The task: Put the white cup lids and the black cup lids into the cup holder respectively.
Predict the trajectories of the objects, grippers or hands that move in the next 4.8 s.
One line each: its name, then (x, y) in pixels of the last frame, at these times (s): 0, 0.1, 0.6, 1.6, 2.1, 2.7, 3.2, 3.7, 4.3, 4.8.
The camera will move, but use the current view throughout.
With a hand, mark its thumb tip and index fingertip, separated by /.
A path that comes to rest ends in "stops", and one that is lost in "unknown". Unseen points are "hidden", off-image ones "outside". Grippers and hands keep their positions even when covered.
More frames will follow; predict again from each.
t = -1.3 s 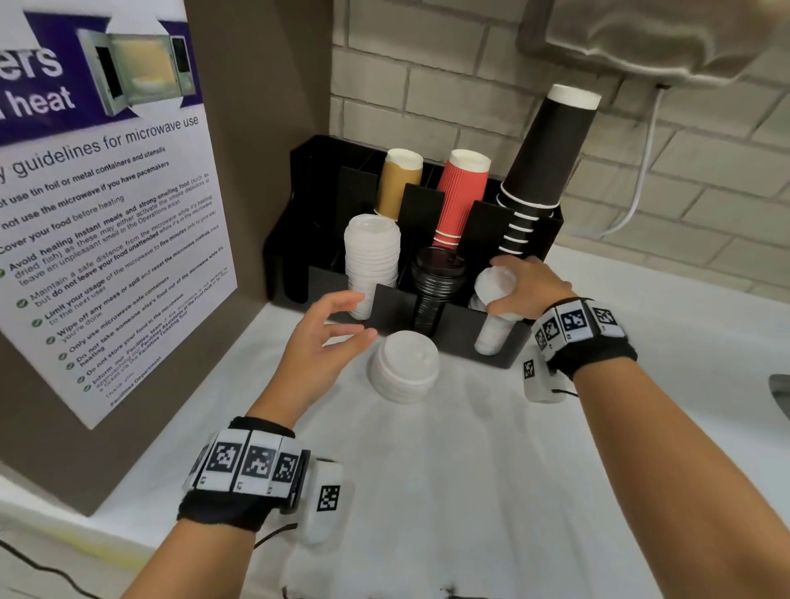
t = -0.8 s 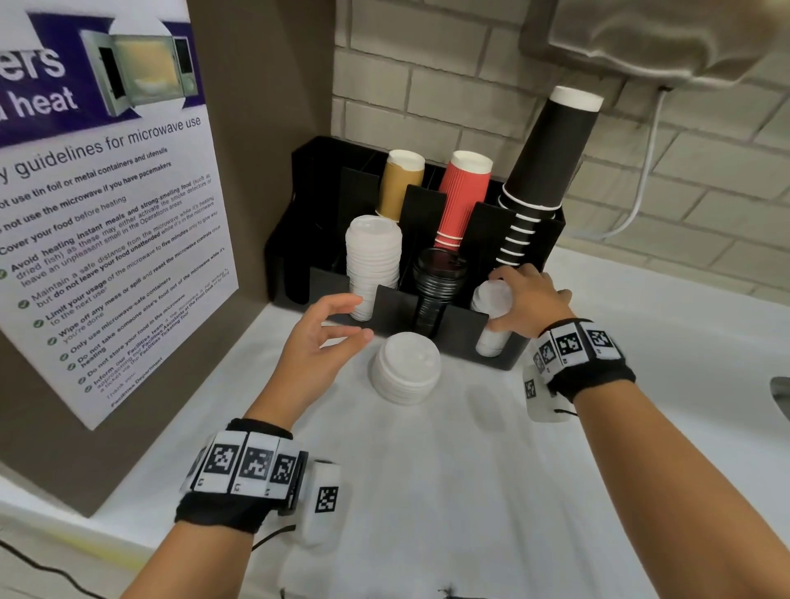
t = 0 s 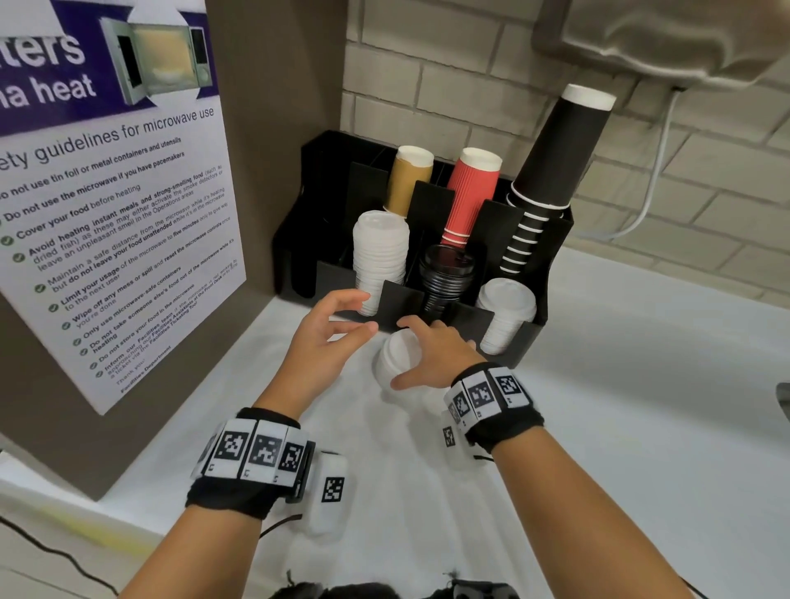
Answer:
small stack of white cup lids: (400, 354) (398, 354) (412, 318) (487, 279) (505, 281) (501, 288) (501, 291) (509, 292) stops
small stack of white cup lids: hidden hidden hidden (411, 359) (411, 359) (411, 359) (411, 359) (394, 363) (407, 319) (418, 328)
left hand: (373, 324)/(370, 295) (372, 324)/(369, 295) (418, 364)/(398, 289) (385, 330)/(376, 291) (366, 324)/(364, 299) (369, 321)/(368, 296) (370, 320)/(368, 295) (367, 322)/(365, 297) (417, 369)/(395, 286) (436, 386)/(416, 291)
right hand: (391, 384)/(399, 323) (389, 384)/(397, 325) (398, 344)/(406, 293) (468, 293)/(495, 245) (500, 304)/(501, 256) (505, 318)/(494, 263) (502, 319)/(510, 274) (391, 397)/(389, 334) (390, 348)/(402, 288) (407, 363)/(420, 297)

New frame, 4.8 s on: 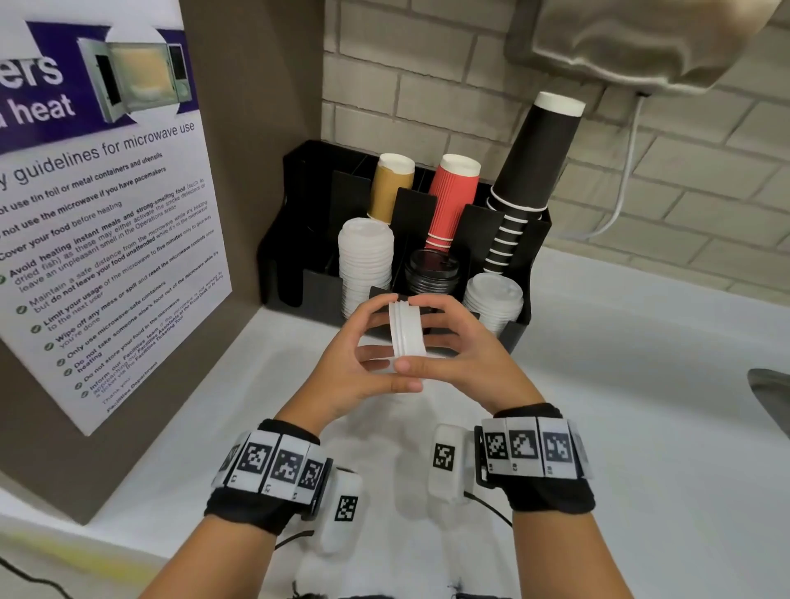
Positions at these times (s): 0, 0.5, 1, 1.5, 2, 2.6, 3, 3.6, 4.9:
small stack of white cup lids: (406, 332) (470, 293) (504, 263) (490, 276) (484, 289) (497, 289) stops
small stack of white cup lids: hidden (398, 374) (398, 374) (398, 374) (398, 374) (398, 374) (379, 379) (407, 355) (519, 262)
left hand: (426, 388)/(403, 296) (393, 357)/(377, 291) (359, 336)/(355, 308) (353, 334)/(350, 307) (356, 338)/(353, 312) (354, 337)/(352, 312) (354, 340)/(353, 316) (423, 398)/(404, 310) (372, 335)/(369, 307)
right hand: (396, 368)/(407, 302) (444, 308)/(467, 258) (493, 274)/(489, 238) (485, 290)/(481, 252) (478, 304)/(479, 265) (423, 329)/(417, 302) (374, 413)/(370, 354) (389, 368)/(395, 314) (502, 264)/(512, 229)

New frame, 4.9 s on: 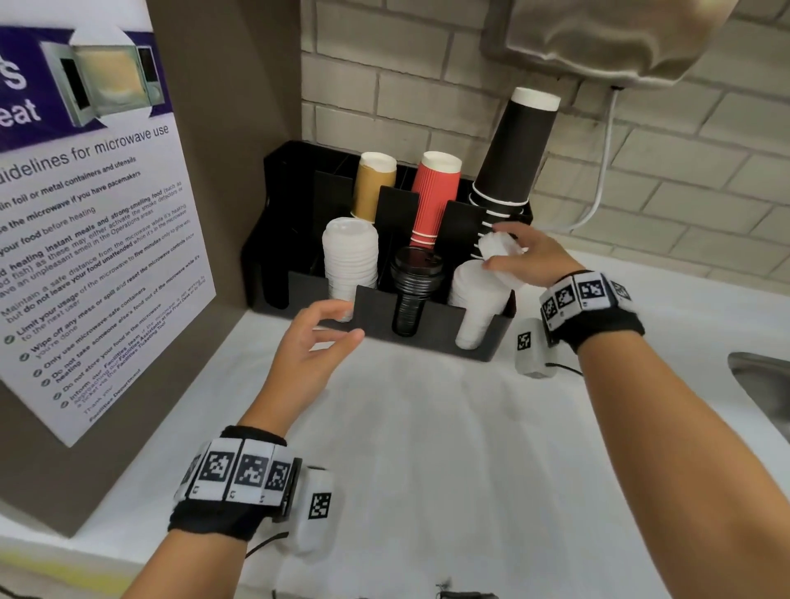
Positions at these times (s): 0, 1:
small stack of white cup lids: (501, 256) (468, 278)
right hand: (486, 258)/(495, 224) (458, 285)/(471, 247)

